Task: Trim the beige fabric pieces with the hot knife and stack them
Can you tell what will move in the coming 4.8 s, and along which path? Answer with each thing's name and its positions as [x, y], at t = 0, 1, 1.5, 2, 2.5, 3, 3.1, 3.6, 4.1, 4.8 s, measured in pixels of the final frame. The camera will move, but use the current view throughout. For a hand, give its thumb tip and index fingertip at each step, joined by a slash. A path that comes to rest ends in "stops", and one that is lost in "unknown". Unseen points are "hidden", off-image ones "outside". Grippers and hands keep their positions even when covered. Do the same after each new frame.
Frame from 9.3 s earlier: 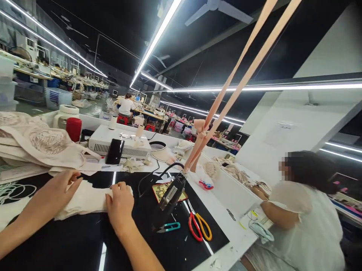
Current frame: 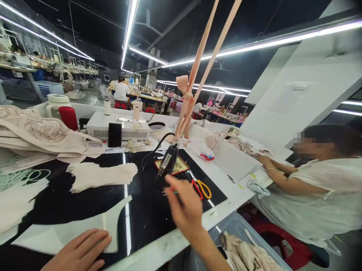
beige curved fabric piece: [76, 232] [102, 228] [101, 230] [102, 229] [103, 229] [102, 228] [102, 228] [101, 228] [99, 224] [100, 225]
black electric hot knife: [167, 164] [170, 164] [162, 180] [149, 201] [150, 201] [151, 199] stops
left hand: [105, 253]/[114, 236] [105, 255]/[110, 251] [114, 248]/[115, 256] [120, 248]/[118, 256] [118, 247]/[117, 258] [120, 245]/[118, 255] [120, 245]/[118, 255] [121, 246]/[119, 253] [123, 239]/[117, 241] [115, 242]/[123, 244]
right hand: [173, 188]/[167, 178] [160, 175]/[172, 152] [142, 192]/[161, 161] [128, 216]/[142, 187] [131, 215]/[143, 192] [129, 213]/[149, 184] [130, 212]/[149, 184] [130, 211]/[145, 191] [129, 211]/[149, 183] [128, 211]/[148, 184]

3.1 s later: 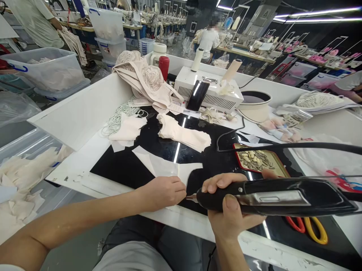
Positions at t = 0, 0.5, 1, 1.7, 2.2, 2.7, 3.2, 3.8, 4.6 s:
beige curved fabric piece: [166, 169] [166, 168] [165, 165] [166, 166] [165, 166] [164, 166] [165, 167] [165, 167] [158, 172]
black electric hot knife: [270, 197] [269, 196] [269, 196] [267, 194] [267, 194] [265, 192] [264, 191] [263, 190] [292, 178]
left hand: [182, 192]/[179, 197] [183, 194]/[180, 197] [185, 190]/[180, 188] [179, 188]/[185, 194] [176, 188]/[183, 195] [175, 189]/[183, 194] [176, 189]/[183, 195] [176, 189]/[183, 194] [174, 193]/[184, 198]
right hand: [225, 189]/[268, 174] [224, 186]/[251, 177] [222, 186]/[261, 171] [222, 185]/[260, 172] [222, 186]/[263, 171] [221, 183]/[261, 174] [220, 182]/[264, 173] [220, 181]/[260, 167] [252, 167]/[299, 159]

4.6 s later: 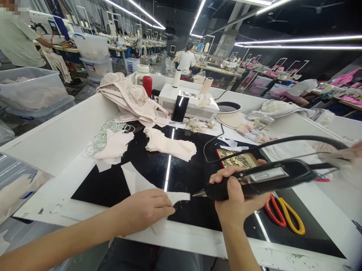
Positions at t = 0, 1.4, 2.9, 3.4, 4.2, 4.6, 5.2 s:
beige curved fabric piece: [147, 188] [145, 189] [143, 189] [121, 172] [148, 192] stops
black electric hot knife: [257, 180] [244, 175] [245, 182] [246, 185] [247, 189] [255, 190] [252, 190]
left hand: [165, 209]/[175, 213] [180, 199]/[187, 198] [182, 202]/[181, 203] [167, 163]/[174, 143] [172, 193]/[179, 195] [173, 199]/[176, 206] [174, 205]/[185, 209]
right hand: [227, 173]/[260, 162] [216, 170]/[244, 160] [214, 177]/[234, 170] unknown

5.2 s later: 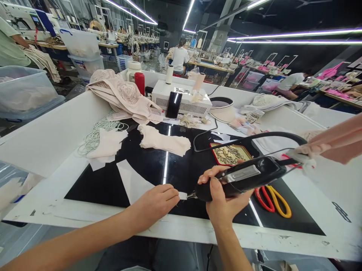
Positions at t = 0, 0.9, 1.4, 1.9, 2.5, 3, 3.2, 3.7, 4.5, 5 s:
black electric hot knife: [239, 178] [226, 169] [232, 172] [228, 177] [233, 180] [239, 186] [241, 189] [242, 193] [225, 176] [214, 171]
left hand: [169, 199]/[180, 201] [168, 200]/[178, 202] [167, 200]/[177, 202] [167, 202]/[176, 202] [166, 200]/[175, 202] [153, 200]/[169, 194] [154, 200]/[168, 198] [155, 201]/[166, 202] [174, 229]/[175, 201] [173, 230]/[174, 203]
right hand: [209, 174]/[234, 167] [198, 167]/[224, 153] [206, 168]/[226, 164] [201, 174]/[226, 159] [206, 175]/[233, 160] [204, 181]/[235, 167] [204, 183]/[238, 169] [205, 186]/[239, 173] [195, 173]/[220, 158] [187, 169]/[210, 155]

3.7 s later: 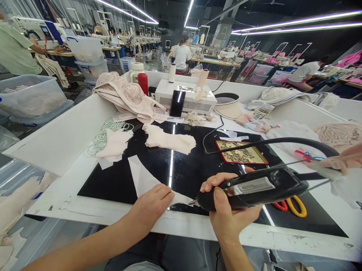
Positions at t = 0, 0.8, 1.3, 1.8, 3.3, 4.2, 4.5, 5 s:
beige curved fabric piece: [150, 185] [154, 188] [153, 188] [153, 187] [162, 193] [162, 189] [159, 189] [159, 186]
black electric hot knife: [251, 189] [232, 172] [220, 167] [220, 173] [233, 163] [243, 185] stops
left hand: [161, 198]/[173, 199] [181, 226]/[182, 199] [181, 227]/[181, 200] [174, 224]/[176, 200] [148, 196]/[164, 192] [160, 197]/[162, 193] [180, 210]/[185, 210] [177, 206]/[182, 203]
right hand: [211, 182]/[247, 169] [201, 170]/[227, 155] [192, 166]/[216, 152] [190, 170]/[216, 155] [202, 164]/[226, 149] [211, 185]/[237, 165] stops

